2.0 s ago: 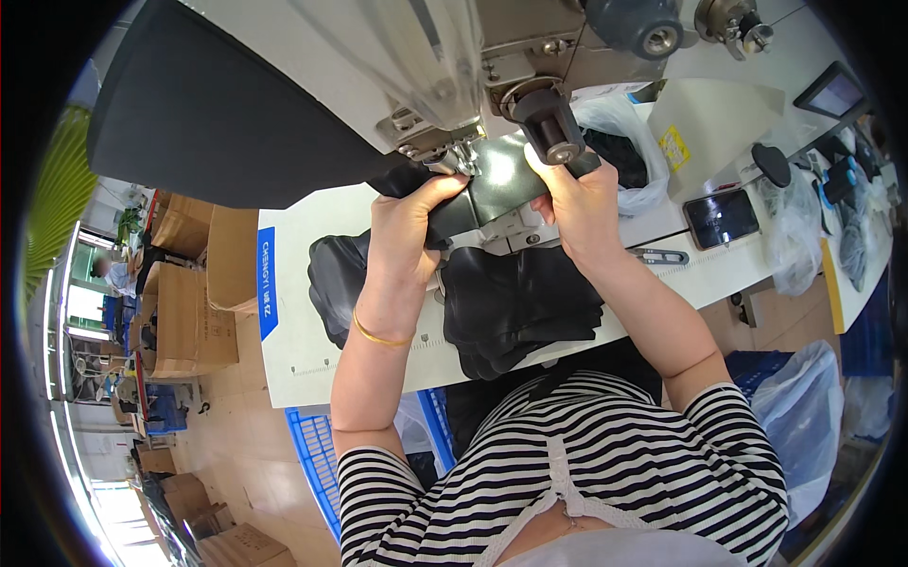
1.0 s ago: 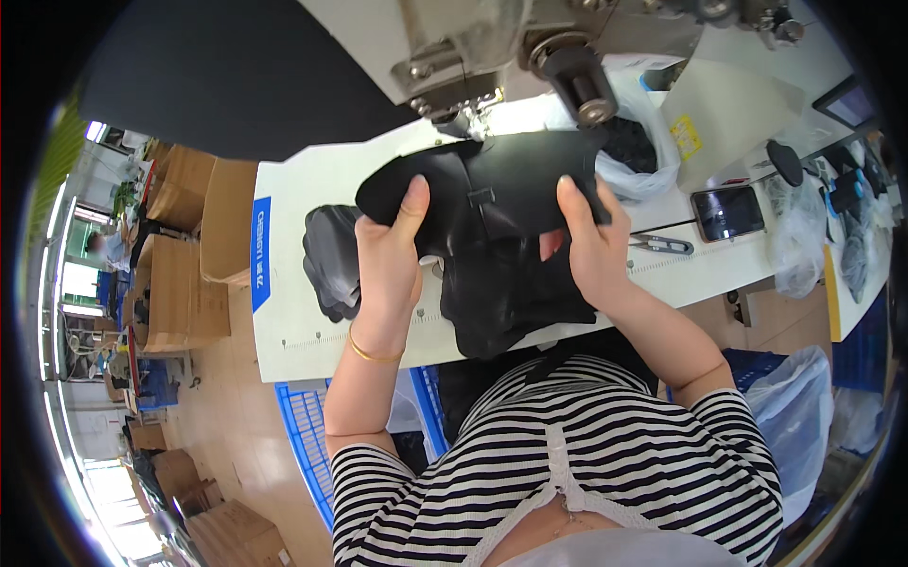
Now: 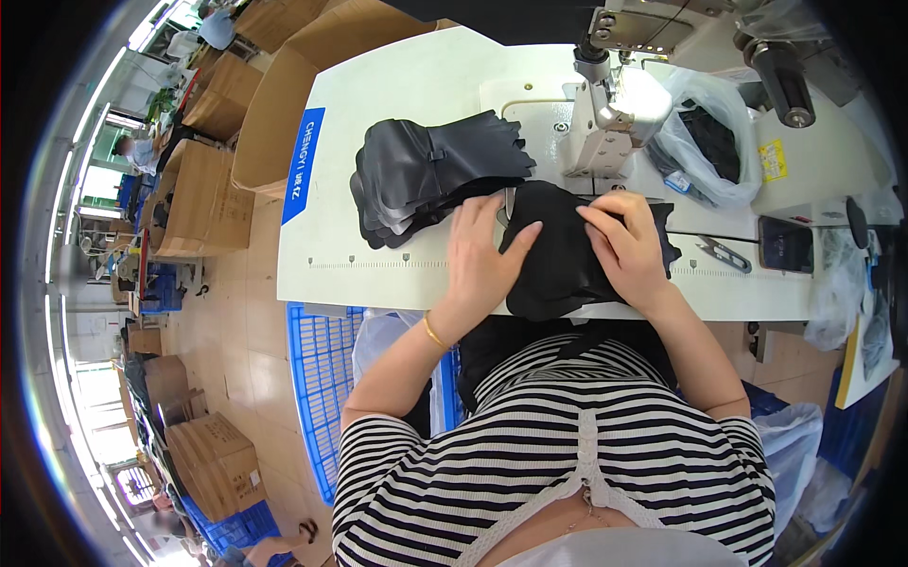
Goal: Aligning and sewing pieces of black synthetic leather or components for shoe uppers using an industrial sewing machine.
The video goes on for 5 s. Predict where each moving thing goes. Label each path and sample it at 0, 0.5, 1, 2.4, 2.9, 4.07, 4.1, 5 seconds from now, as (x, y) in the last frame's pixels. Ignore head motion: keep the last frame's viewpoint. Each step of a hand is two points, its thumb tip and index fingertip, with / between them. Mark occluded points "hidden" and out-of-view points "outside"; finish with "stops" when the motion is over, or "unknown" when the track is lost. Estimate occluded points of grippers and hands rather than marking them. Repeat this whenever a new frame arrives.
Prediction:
black leather shoe upper piece: (565, 238) (595, 239) (607, 229) (587, 229) (588, 233) (613, 251) stops
left hand: (524, 225)/(506, 199) (554, 228)/(533, 174) (581, 232)/(570, 209) (559, 218)/(563, 223) (578, 234)/(574, 224) (589, 252)/(585, 223) (592, 255)/(588, 225) (613, 264)/(605, 234)
right hand: (592, 236)/(590, 208) (625, 256)/(627, 251) (687, 180)/(685, 161) (605, 245)/(603, 252) (613, 282)/(607, 296) (624, 276)/(633, 240) (624, 276)/(633, 241) (625, 276)/(634, 250)

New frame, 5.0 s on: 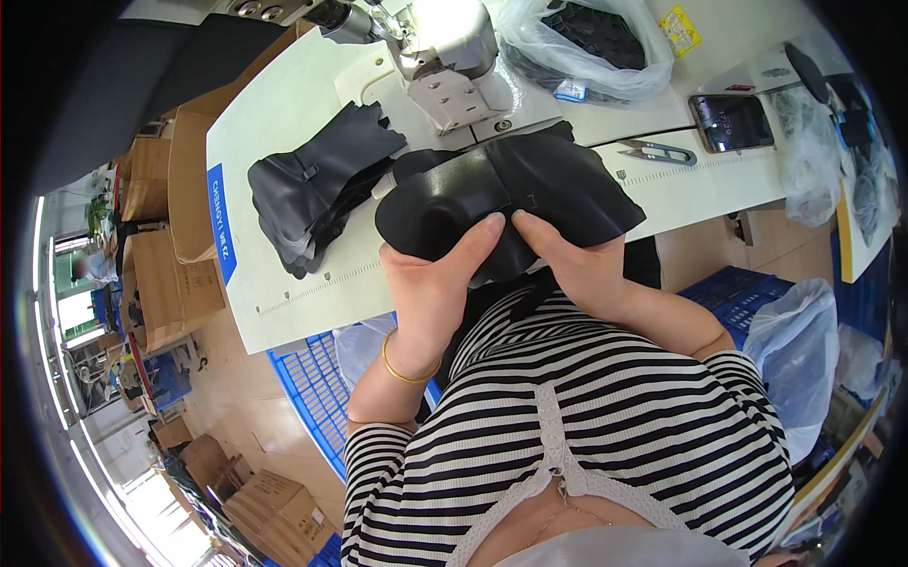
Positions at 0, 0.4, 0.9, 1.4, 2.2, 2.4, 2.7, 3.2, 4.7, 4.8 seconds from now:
black leather shoe upper piece: (506, 198) (498, 200) (494, 172) (441, 76) (433, 59) (431, 59) (427, 54) (424, 58) (462, 157) (463, 155)
left hand: (494, 219)/(475, 188) (486, 216)/(466, 188) (469, 190)/(450, 164) (412, 94)/(399, 76) (392, 53)/(383, 47) (394, 51)/(382, 45) (383, 50)/(385, 40) (355, 58)/(363, 49) (461, 176)/(441, 145) (463, 178)/(442, 144)
right hand: (522, 224)/(519, 191) (541, 200)/(535, 176) (547, 168)/(540, 149) (497, 41)/(496, 50) (475, 4)/(465, 6) (475, 4)/(466, 8) (471, 1)/(464, 7) outside/(471, 14) (489, 179)/(483, 145) (490, 174)/(485, 142)

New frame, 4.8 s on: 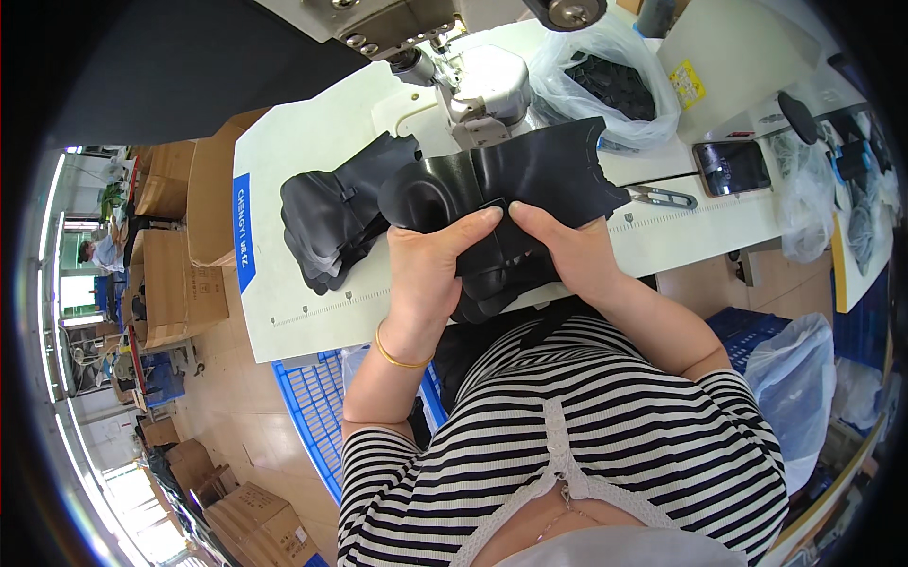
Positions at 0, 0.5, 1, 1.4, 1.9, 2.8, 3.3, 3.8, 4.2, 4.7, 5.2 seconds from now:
left hand: (492, 213)/(475, 182) (485, 200)/(476, 175) (500, 208)/(484, 178) (444, 179)/(462, 168) (500, 206)/(488, 179) (494, 202)/(480, 175) (493, 202)/(478, 174) (489, 203)/(472, 172) (482, 199)/(466, 172) (488, 201)/(472, 175) (489, 204)/(475, 178)
right hand: (515, 211)/(513, 183) (523, 202)/(518, 173) (529, 203)/(525, 174) (525, 199)/(522, 175) (526, 202)/(521, 178) (521, 202)/(518, 179) (518, 203)/(514, 180) (516, 203)/(515, 179) (532, 200)/(519, 184) (516, 201)/(511, 178) (515, 204)/(513, 176)

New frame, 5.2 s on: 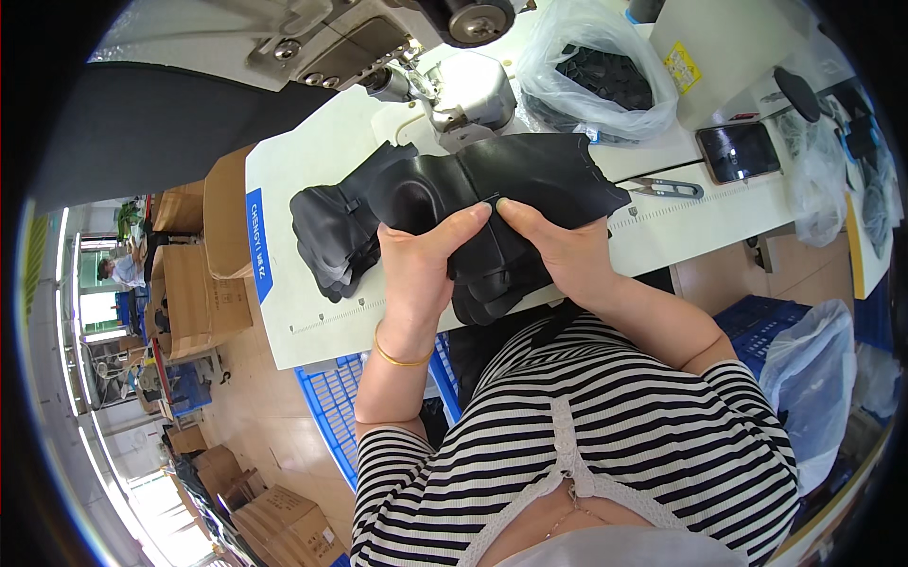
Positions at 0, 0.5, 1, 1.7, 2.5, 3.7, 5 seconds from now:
black leather shoe upper piece: (492, 194) (455, 168) (447, 159) (451, 126) (448, 111) (448, 110) (444, 103)
left hand: (481, 210)/(466, 184) (444, 182)/(429, 153) (434, 171)/(430, 147) (417, 128)/(418, 121) (418, 106)/(422, 100) (420, 102)/(420, 100) (409, 101)/(420, 96)
right hand: (507, 207)/(503, 179) (530, 132)/(526, 149) (521, 119)/(518, 139) (511, 73)/(506, 81) (507, 57)/(498, 62) (506, 54)/(499, 57) (500, 46)/(490, 50)

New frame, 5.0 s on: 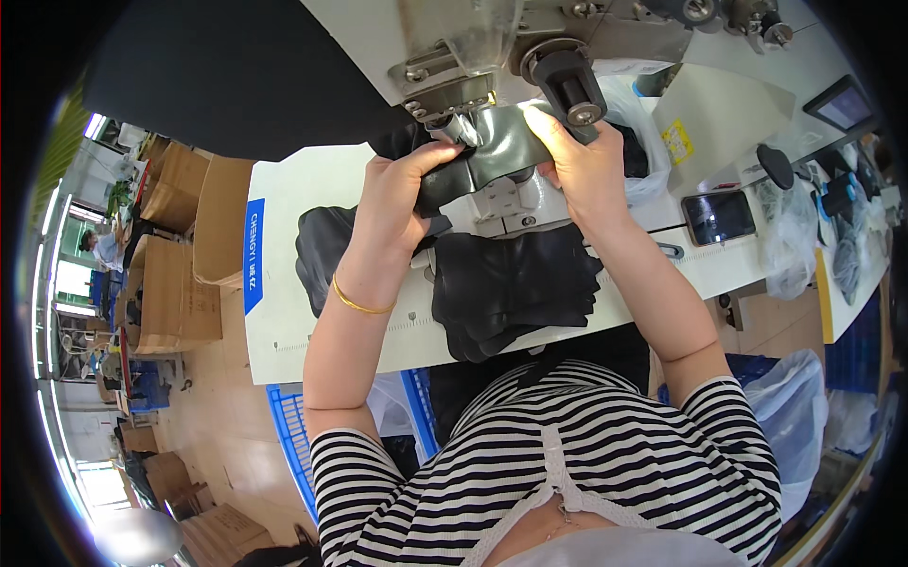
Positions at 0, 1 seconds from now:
black leather shoe upper piece: (478, 153) (475, 247)
left hand: (448, 145)/(457, 142) (436, 246)/(439, 228)
right hand: (536, 112)/(525, 113) (538, 224)/(537, 240)

